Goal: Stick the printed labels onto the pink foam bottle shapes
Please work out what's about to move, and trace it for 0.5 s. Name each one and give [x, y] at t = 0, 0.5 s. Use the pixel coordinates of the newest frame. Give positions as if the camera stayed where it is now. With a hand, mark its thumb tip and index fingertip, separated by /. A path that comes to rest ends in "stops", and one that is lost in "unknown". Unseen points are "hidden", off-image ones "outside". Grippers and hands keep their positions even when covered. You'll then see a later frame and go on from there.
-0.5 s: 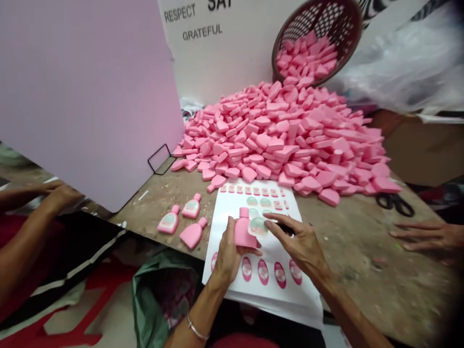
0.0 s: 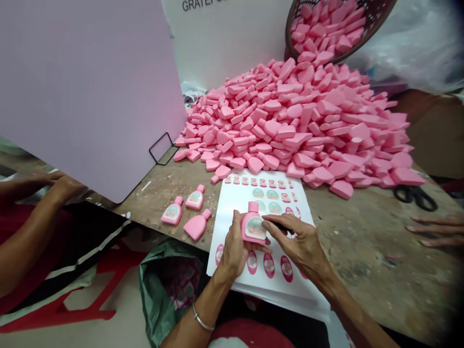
left hand: [238, 209]/[260, 214] [265, 229]/[263, 220]
right hand: [266, 224]/[262, 218] [265, 222]/[271, 210]

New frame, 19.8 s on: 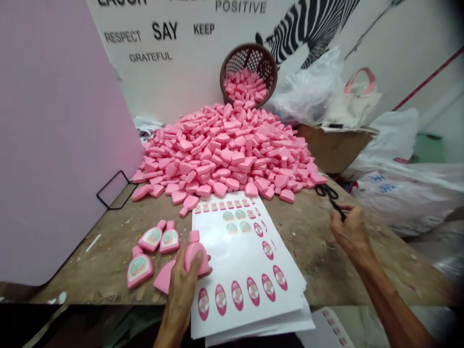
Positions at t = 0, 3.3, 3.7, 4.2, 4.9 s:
pink foam bottle: [195, 254] [287, 264] [240, 251] [239, 247] [245, 224]
small black tool: [338, 209] hidden [280, 224] [274, 218] [265, 216]
left hand: [202, 246]/[190, 237] [286, 256]/[284, 262] [248, 244]/[247, 244] [244, 233]/[246, 240] [250, 215]/[248, 219]
right hand: [325, 207]/[326, 203] [296, 235]/[287, 238] [273, 226]/[276, 223] [277, 217]/[273, 220] [263, 215]/[262, 216]

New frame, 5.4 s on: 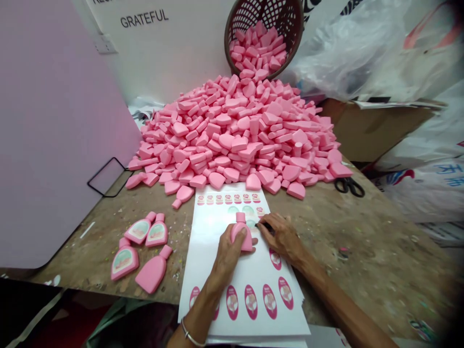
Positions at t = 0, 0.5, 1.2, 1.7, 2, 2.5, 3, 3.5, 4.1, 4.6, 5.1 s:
pink foam bottle: [241, 234] [241, 233] [240, 233] [240, 233] [239, 233] [237, 232] [234, 233] [233, 236] [232, 235] [226, 243] [173, 279]
small black tool: [265, 226] [262, 227] [261, 226] [265, 224] [264, 225] [267, 224] [270, 231] [260, 238] [260, 236] [264, 223] [247, 228]
pale green label sticker: [251, 224] [251, 224] [251, 224] [251, 224] [250, 225] [251, 223] [246, 231] [235, 238] [233, 237] [227, 247] [176, 285]
left hand: [247, 225]/[248, 226] [247, 226]/[247, 227] [244, 227]/[246, 225] [244, 226]/[245, 226] [242, 226]/[245, 225] [239, 226]/[243, 225] [221, 220]/[240, 223] [217, 222]/[241, 225] [223, 224]/[241, 224] [242, 260]/[239, 241] [186, 279]/[184, 267]
right hand: [260, 223]/[260, 225] [257, 225]/[258, 227] [256, 225]/[260, 224] [258, 223]/[261, 223] [257, 226]/[261, 224] [256, 226]/[262, 223] [255, 226]/[253, 217] [242, 234]/[239, 228] [241, 233]/[239, 226] [241, 234]/[249, 205] [226, 235]/[232, 218]

